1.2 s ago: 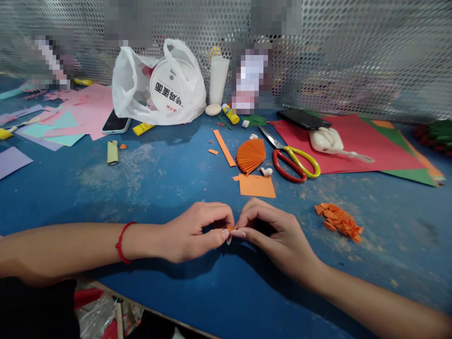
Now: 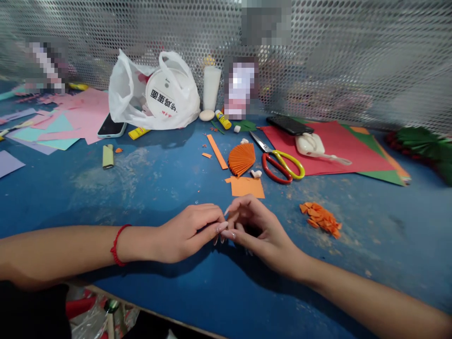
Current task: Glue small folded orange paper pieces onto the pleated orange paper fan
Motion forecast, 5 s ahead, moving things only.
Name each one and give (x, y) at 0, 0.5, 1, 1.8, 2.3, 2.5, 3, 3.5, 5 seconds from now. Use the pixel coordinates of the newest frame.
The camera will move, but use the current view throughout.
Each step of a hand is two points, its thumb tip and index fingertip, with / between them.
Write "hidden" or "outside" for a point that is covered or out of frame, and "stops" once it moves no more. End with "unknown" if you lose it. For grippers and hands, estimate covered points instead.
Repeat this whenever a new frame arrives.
left hand: (227, 225)/(221, 239) (227, 224)/(216, 239) (227, 227)/(216, 242) (230, 228)/(220, 244) (226, 237)/(217, 247) (225, 239)/(216, 248) (225, 249)/(216, 254) (227, 251)/(218, 260) (229, 237)/(219, 242)
right hand: (226, 230)/(229, 216) (225, 239)/(236, 222) (226, 238)/(242, 221) (236, 235)/(229, 236) (233, 239)/(227, 239) (231, 241)/(226, 241) (230, 243)/(224, 246) (219, 239)/(229, 239) (225, 224)/(238, 246)

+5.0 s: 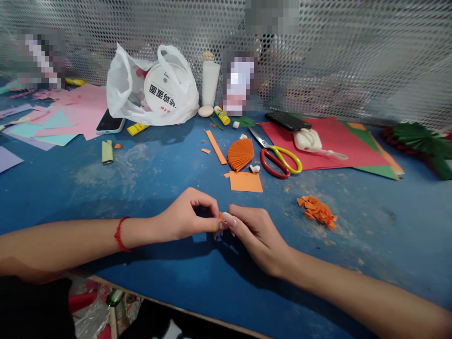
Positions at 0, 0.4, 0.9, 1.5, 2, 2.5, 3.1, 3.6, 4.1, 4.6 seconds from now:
small folded orange paper piece: (221, 218) (222, 219) hidden hidden (223, 217) (223, 216) (223, 217) (222, 224) stops
left hand: (228, 228)/(219, 233) (219, 229)/(211, 235) (222, 230)/(213, 237) (231, 231)/(222, 232) (231, 223)/(228, 228) (223, 216)/(220, 227) (224, 223)/(220, 229) (220, 230)/(216, 235) (221, 233)/(214, 239) (216, 236)/(215, 239)
right hand: (225, 215)/(237, 236) (221, 225)/(230, 238) (221, 222)/(232, 237) (223, 217)/(226, 233) (229, 217)/(233, 235) (229, 221)/(232, 236) (227, 219)/(231, 234) (226, 227)/(223, 226) (227, 231)/(222, 231) (226, 226)/(223, 231)

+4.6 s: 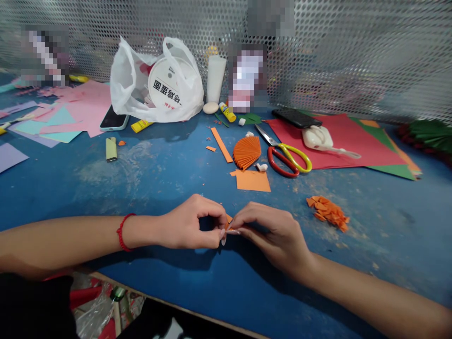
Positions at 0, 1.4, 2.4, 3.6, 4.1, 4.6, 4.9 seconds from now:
small folded orange paper piece: (228, 227) (233, 227) hidden (232, 262) (236, 245) hidden hidden
left hand: (223, 237)/(222, 241) (236, 222)/(229, 243) (241, 241)/(221, 255) (238, 265)/(219, 272) (235, 252)/(228, 256) (241, 257)/(234, 247) (239, 243)/(241, 244)
right hand: (234, 227)/(230, 232) (230, 228)/(237, 227) (229, 243)/(236, 244) (245, 261)/(227, 260) (248, 244)/(238, 248) (241, 236)/(236, 239) (237, 228)/(237, 229)

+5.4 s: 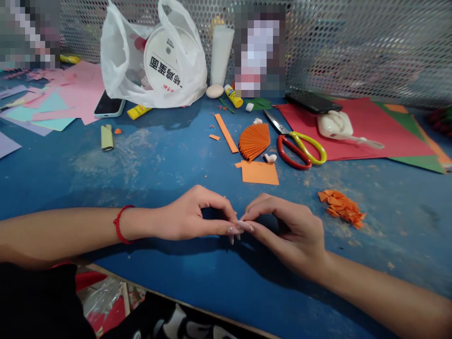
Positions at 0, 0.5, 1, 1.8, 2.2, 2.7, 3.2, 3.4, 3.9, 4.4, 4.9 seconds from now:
small folded orange paper piece: hidden (240, 212) hidden hidden hidden hidden hidden hidden (238, 239) (237, 248) (236, 257)
left hand: (240, 232)/(238, 235) (243, 218)/(231, 227) (243, 234)/(230, 244) (242, 261)/(232, 260) (248, 265)/(228, 260) (245, 258)/(237, 259) (243, 256)/(235, 261) (243, 256)/(235, 257) (242, 247)/(237, 247) (240, 255)/(225, 256) (241, 275)/(228, 271)
right hand: (241, 222)/(245, 226) (244, 224)/(250, 231) (247, 233)/(240, 240) (239, 249)/(241, 259) (239, 248)/(241, 259) (242, 242)/(247, 256) (239, 244)/(244, 257) (245, 245)/(246, 255) (246, 238)/(244, 246) (236, 244)/(240, 251) (241, 252)/(245, 253)

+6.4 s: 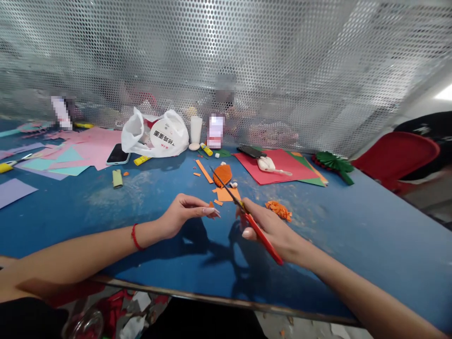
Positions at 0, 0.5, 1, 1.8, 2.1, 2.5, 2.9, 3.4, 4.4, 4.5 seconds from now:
small folded orange paper piece: (211, 204) (210, 198) (213, 205) (214, 208) (216, 211) (216, 210) (215, 210) (213, 218) hidden hidden
red and yellow scissors: (247, 215) (245, 226) (243, 235) (244, 237) (251, 238) (251, 234) (250, 224) (250, 169) (243, 169) (243, 169)
left hand: (215, 211)/(215, 214) (212, 204)/(212, 207) (215, 208)/(215, 214) (216, 213)/(218, 214) (218, 215)/(219, 218) (218, 215)/(216, 218) (217, 215)/(216, 218) (217, 222)/(216, 223) (209, 218)/(208, 222) (210, 218)/(209, 222)
right hand: (239, 231)/(244, 224) (234, 239)/(237, 237) (230, 241)/(236, 247) (236, 241)/(245, 255) (244, 245)/(235, 245) (247, 241)/(253, 253) (241, 235)/(260, 242) (248, 168)/(255, 167) (211, 220)/(216, 222) (212, 220)/(216, 222)

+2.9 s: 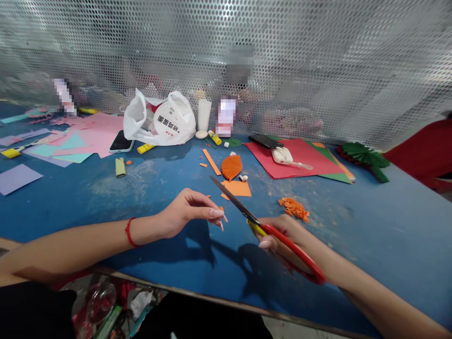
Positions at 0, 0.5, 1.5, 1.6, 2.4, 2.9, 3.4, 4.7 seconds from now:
small folded orange paper piece: (221, 209) (218, 217) hidden hidden (216, 215) (221, 226) (220, 227) (218, 217)
red and yellow scissors: (262, 227) (262, 161) (255, 161) stops
left hand: (223, 215)/(222, 218) (222, 222)/(221, 222) (214, 214)/(212, 218) (214, 215)/(213, 219) (219, 218)/(215, 223) (219, 231)/(218, 237) (220, 232)/(219, 237) (219, 217)/(215, 220)
right hand: (250, 240)/(272, 248) (260, 160)/(269, 159) (216, 216)/(221, 219) (216, 217)/(221, 219) (220, 214)/(222, 221) (223, 224)/(227, 230) (223, 225)/(228, 231) (219, 218)/(224, 223)

